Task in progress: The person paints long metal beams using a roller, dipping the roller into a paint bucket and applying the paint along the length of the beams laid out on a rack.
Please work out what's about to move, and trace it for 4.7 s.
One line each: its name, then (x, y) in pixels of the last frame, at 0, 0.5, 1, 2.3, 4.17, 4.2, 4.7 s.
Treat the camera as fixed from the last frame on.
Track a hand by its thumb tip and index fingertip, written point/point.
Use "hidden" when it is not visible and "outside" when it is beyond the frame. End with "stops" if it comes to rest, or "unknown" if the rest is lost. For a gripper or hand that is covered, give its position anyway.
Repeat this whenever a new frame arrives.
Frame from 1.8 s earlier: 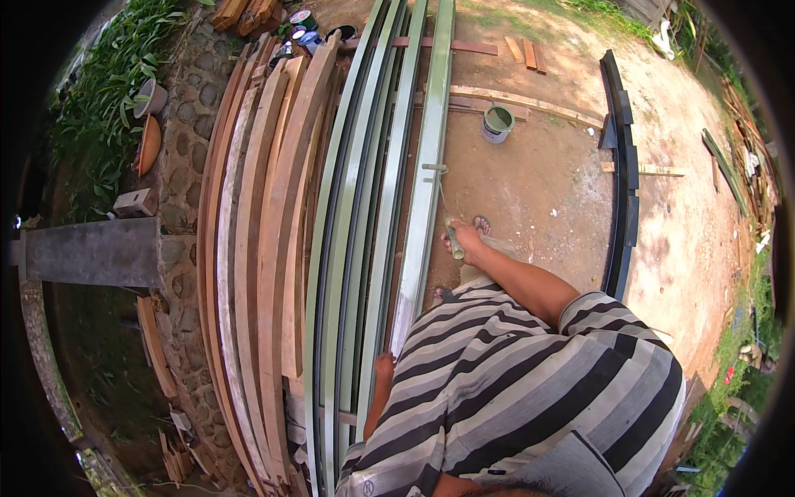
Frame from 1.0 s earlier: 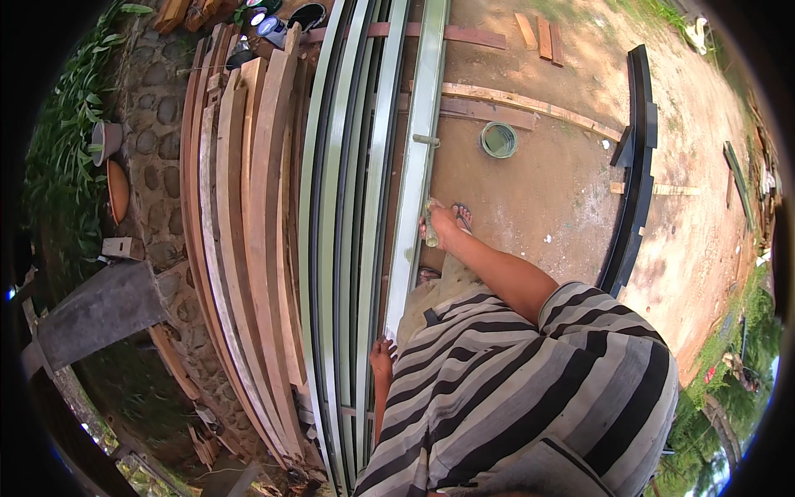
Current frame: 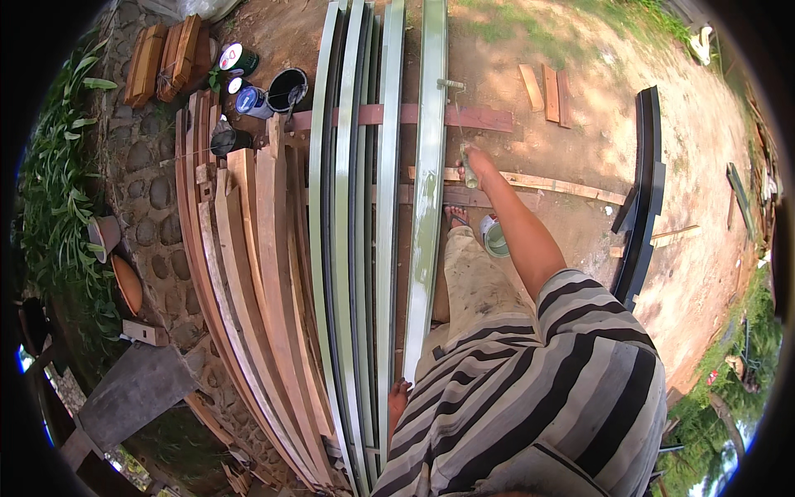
long-handled paint roller: (458, 134) (461, 39) (456, 17) (423, 265) (493, 342) (495, 341) (533, 296)
left hand: (403, 384)/(405, 381) (400, 354)/(399, 352) (403, 346)/(402, 347) (404, 393)/(404, 386) (404, 402)/(405, 396) (401, 402)/(402, 397) (431, 403)/(430, 397)
right hand: (466, 146)/(460, 144) (464, 48)/(459, 47) (456, 23)/(452, 23) (423, 281)/(422, 271) (481, 346)/(483, 345) (484, 345)/(486, 344) (539, 311)/(541, 312)

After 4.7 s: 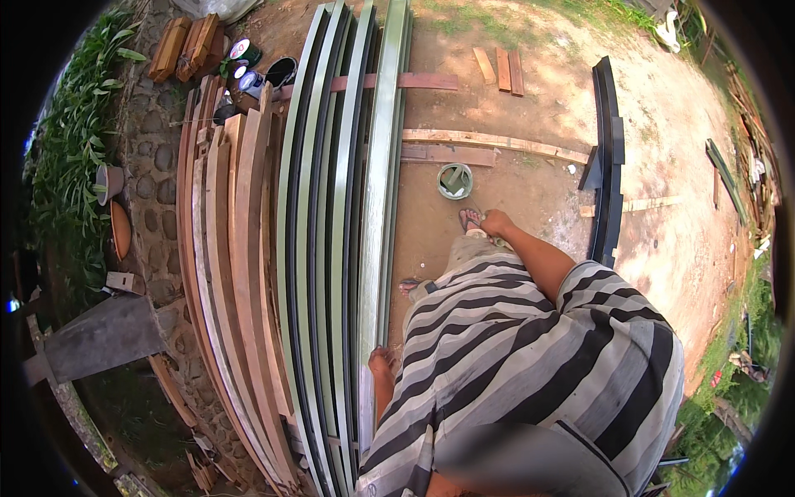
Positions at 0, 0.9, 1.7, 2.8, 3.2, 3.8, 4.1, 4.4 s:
long-handled paint roller: (473, 205) (470, 187) (468, 186) (472, 190) (469, 185) stops
left hand: (382, 345)/(383, 342) (433, 344)/(428, 343) (443, 338)/(436, 335) (434, 326)/(430, 325) (430, 313)/(427, 313) (429, 305)/(426, 306) stops
right hand: (482, 220)/(488, 225) (474, 189)/(472, 192) (469, 186)/(468, 188) (472, 186)/(470, 189) (466, 181)/(464, 185) (461, 182)/(459, 188) stops

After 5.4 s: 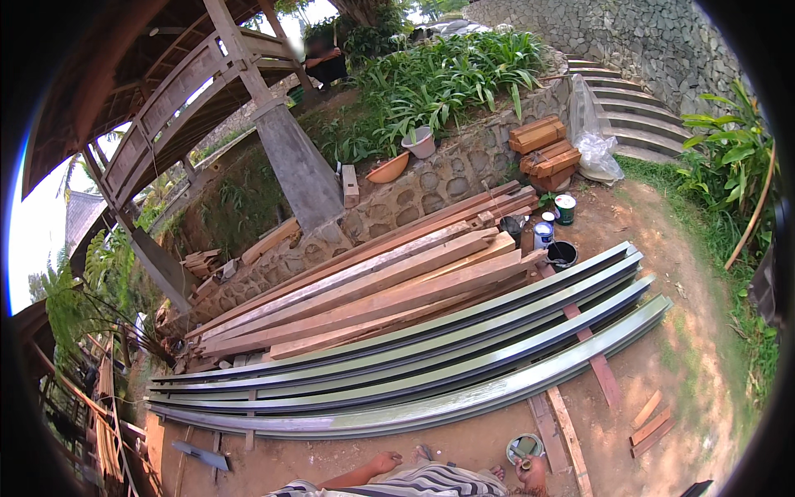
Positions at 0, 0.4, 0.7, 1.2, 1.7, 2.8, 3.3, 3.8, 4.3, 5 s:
long-handled paint roller: (524, 460) (522, 462) (520, 466) (518, 463) (519, 465) (523, 462) (538, 470) (573, 483) (661, 429) (723, 348)
left hand: (403, 461)/(402, 459) (400, 468)/(400, 465) (398, 469)/(397, 465) (403, 468)/(402, 465) (405, 468)/(405, 464) (412, 482)/(409, 478) outside outside outside (619, 418)/(610, 416)
right hand: (528, 457)/(522, 456) (525, 458)/(518, 459) (524, 461)/(518, 461) (522, 459)/(517, 459) (524, 460)/(518, 460) (528, 458)/(521, 459) (549, 464)/(540, 467) (591, 480)/(583, 483) (675, 433)/(669, 431) (730, 375)/(723, 367)

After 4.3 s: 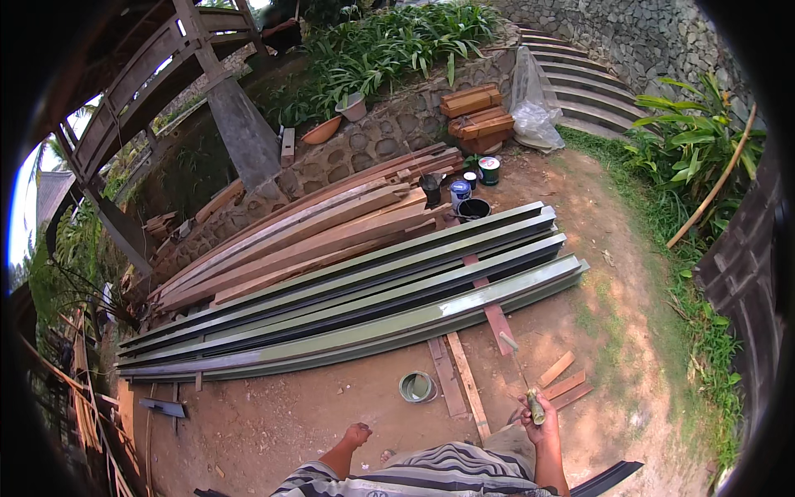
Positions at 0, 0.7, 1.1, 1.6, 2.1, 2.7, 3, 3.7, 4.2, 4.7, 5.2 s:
long-handled paint roller: (522, 376) (621, 310) (613, 270) (583, 217) (591, 212) (604, 216) (598, 214) (591, 225) (564, 243) (603, 251) (600, 240)
left hand: (372, 431)/(369, 428) (493, 360)/(487, 357) (506, 350)/(498, 352) (540, 284)/(531, 286) (589, 331)/(586, 337) (609, 297)/(604, 305) (618, 304)/(613, 313) (613, 310)/(607, 320) (544, 357)/(537, 365) (501, 353)/(496, 360) (509, 321)/(502, 327)
right hand: (540, 386)/(534, 381) (629, 341)/(623, 331) (624, 287)/(619, 281) (623, 233)/(615, 230) (617, 202)/(607, 201) (625, 200)/(618, 201) (620, 196)/(612, 197) (616, 215)/(608, 214) (606, 243)/(596, 238) (628, 261)/(622, 255) (620, 249)/(616, 249)

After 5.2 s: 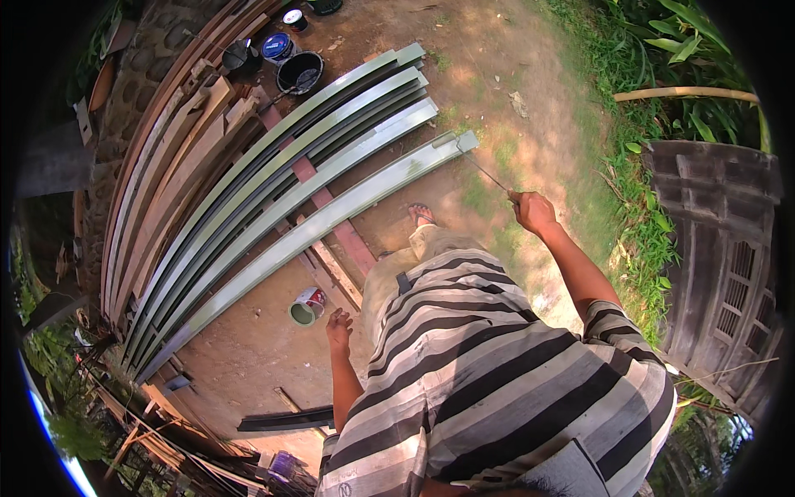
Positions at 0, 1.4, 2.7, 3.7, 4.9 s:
long-handled paint roller: (488, 175) (434, 214) (390, 232) (486, 157) (380, 225)
left hand: (344, 313)/(342, 308) (335, 332)/(332, 326) (328, 365)/(328, 359) (364, 338)/(358, 333) (381, 358)/(378, 353)
right hand: (518, 205)/(514, 196) (463, 234)/(461, 230) (441, 249)/(435, 233) (549, 164)/(532, 159) (439, 236)/(423, 230)

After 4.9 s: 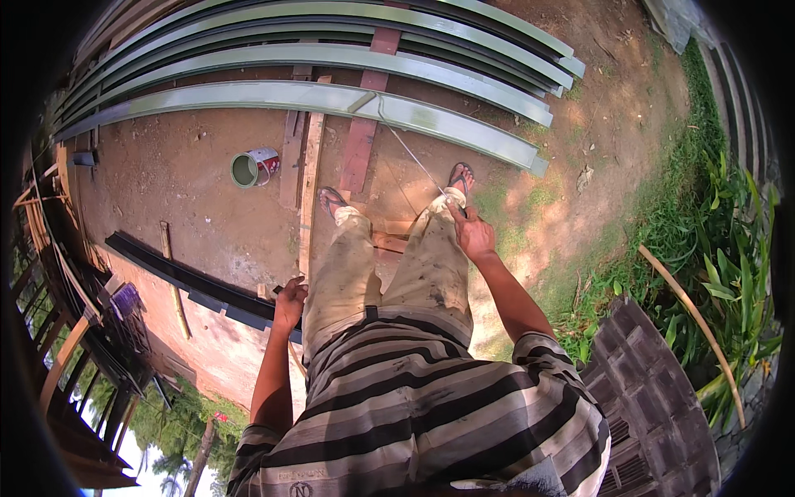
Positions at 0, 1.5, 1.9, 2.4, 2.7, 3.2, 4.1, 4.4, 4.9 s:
long-handled paint roller: (416, 160) (481, 181) (324, 151) (304, 151) (213, 134) (179, 135) (121, 139) (108, 141) (123, 137)
left hand: (305, 290)/(304, 280) (342, 295)/(340, 285) (295, 321)/(295, 313) (260, 346)/(262, 341) (223, 333)/(223, 327) (160, 308)/(164, 304) (123, 255)/(127, 252) (98, 239)/(103, 237) (93, 217)/(99, 214)
right hand: (460, 222)/(451, 204) (524, 246)/(518, 227) (365, 195)/(359, 179) (347, 200)/(340, 183) (240, 154)/(246, 146) (197, 164)/(196, 151) (129, 164)/(131, 156) (112, 165)/(114, 157) (122, 171)/(124, 160)

